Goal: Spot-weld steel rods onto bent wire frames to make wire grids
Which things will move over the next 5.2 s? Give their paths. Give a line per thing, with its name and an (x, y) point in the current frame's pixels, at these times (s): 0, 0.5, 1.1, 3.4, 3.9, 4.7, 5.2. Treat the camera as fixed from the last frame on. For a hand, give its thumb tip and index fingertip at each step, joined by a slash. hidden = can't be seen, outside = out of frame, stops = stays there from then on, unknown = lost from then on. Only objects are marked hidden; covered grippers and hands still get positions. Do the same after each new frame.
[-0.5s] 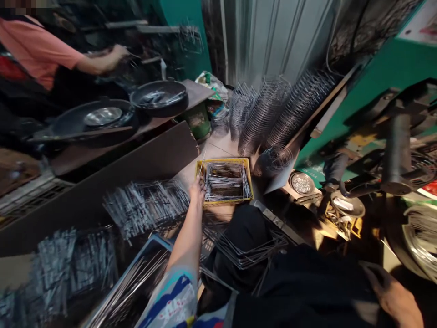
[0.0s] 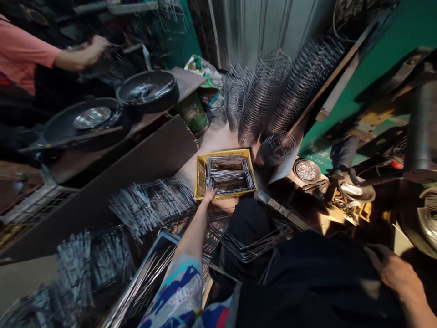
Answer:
bent rectangular wire frame: hidden (264, 256) (286, 232) (329, 269) (331, 265) (345, 272) (340, 262)
straight steel rod: hidden hidden hidden hidden outside (386, 271) (409, 279)

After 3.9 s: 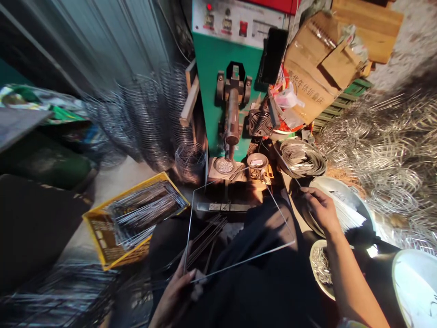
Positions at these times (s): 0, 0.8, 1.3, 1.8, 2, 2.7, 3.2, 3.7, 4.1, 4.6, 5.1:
bent rectangular wire frame: (239, 223) (240, 221) (239, 217) (239, 212) (238, 212) (241, 211) (241, 209) (238, 206) (226, 153) (223, 138) (223, 138)
straight steel rod: (300, 186) (254, 203) (270, 199) (237, 211) (235, 210) (240, 210) (240, 209) (239, 205) (226, 150) (223, 136) (224, 136)
left hand: (198, 269)/(190, 245) (208, 260)/(198, 238) (209, 258)/(198, 236) (200, 262)/(190, 237) (199, 263)/(189, 238) (201, 266)/(199, 238) (202, 264)/(193, 236) (204, 258)/(191, 233) (201, 186)/(198, 170) (199, 163)/(192, 150) (198, 162)/(191, 150)
right hand: (306, 194)/(302, 191) (268, 226)/(258, 215) (279, 222)/(272, 212) (250, 256)/(237, 233) (248, 260)/(235, 238) (254, 262)/(239, 241) (254, 259)/(239, 238) (250, 254)/(239, 234) (239, 182)/(240, 167) (238, 159)/(241, 149) (238, 159)/(242, 149)

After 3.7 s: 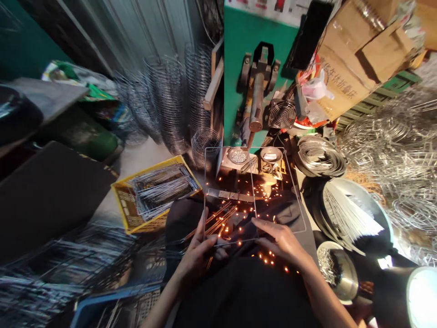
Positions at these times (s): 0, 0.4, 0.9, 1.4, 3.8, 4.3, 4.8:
bent rectangular wire frame: (253, 193) (245, 139) (243, 125) (243, 124) (254, 175) (255, 169) (247, 171)
straight steel rod: (253, 192) (246, 137) (244, 123) (244, 122) hidden hidden hidden
left hand: (217, 235)/(205, 212) (218, 169)/(216, 154) (218, 147)/(211, 134) (217, 146)/(209, 133) (246, 175)/(244, 181) (241, 175)/(241, 179) (225, 174)/(224, 178)
right hand: (259, 239)/(251, 220) (254, 171)/(257, 156) (256, 147)/(260, 137) (256, 147)/(260, 138) unknown

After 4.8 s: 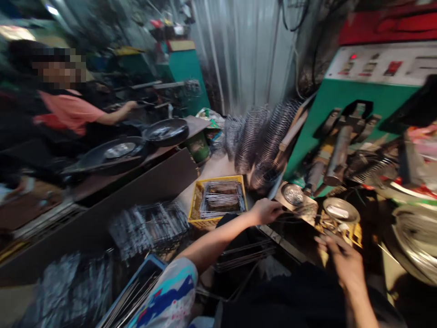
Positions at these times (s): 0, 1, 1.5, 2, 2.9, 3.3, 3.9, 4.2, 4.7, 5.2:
bent rectangular wire frame: (305, 220) (297, 215) (306, 222) (309, 223) (308, 206) (308, 204) stops
left hand: (280, 212)/(277, 215) (282, 212)/(278, 218) (288, 217)/(284, 219) (292, 223)/(288, 225) (289, 214)/(288, 219) (288, 214)/(288, 219) (288, 209)/(289, 214) (287, 207)/(288, 212) (291, 205)/(290, 210) (294, 195)/(291, 201)

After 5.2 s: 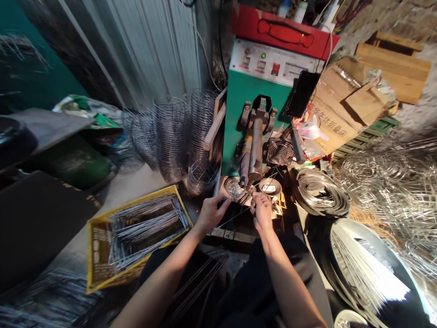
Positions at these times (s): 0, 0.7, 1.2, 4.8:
bent rectangular wire frame: (244, 200) (144, 224) (134, 236) hidden
left hand: (231, 200)/(231, 206) (136, 234)/(139, 237) (111, 240)/(108, 240) (184, 323)/(180, 281)
right hand: (254, 192)/(255, 199) (221, 292)/(223, 293) (216, 295)/(219, 297) unknown

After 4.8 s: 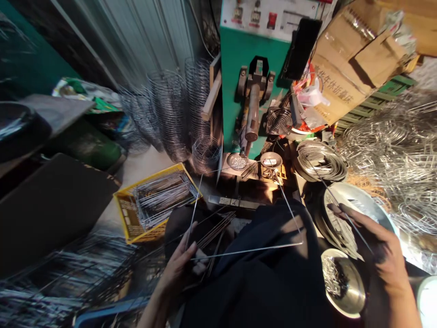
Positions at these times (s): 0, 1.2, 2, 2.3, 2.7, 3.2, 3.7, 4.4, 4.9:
bent rectangular wire frame: (244, 211) (250, 210) (250, 210) (250, 210) (250, 207) (248, 206) (248, 206) (248, 203) (246, 200)
straight steel rod: hidden (266, 210) (254, 210) (252, 209) (250, 206) (251, 206) (250, 206) (250, 204) (249, 201)
left hand: (200, 244)/(194, 225) (211, 237)/(205, 219) (208, 245)/(203, 223) (206, 248)/(199, 226) (206, 245)/(199, 224) (207, 244)/(198, 222) (208, 244)/(199, 224) (207, 240)/(198, 222) (208, 234)/(200, 215)

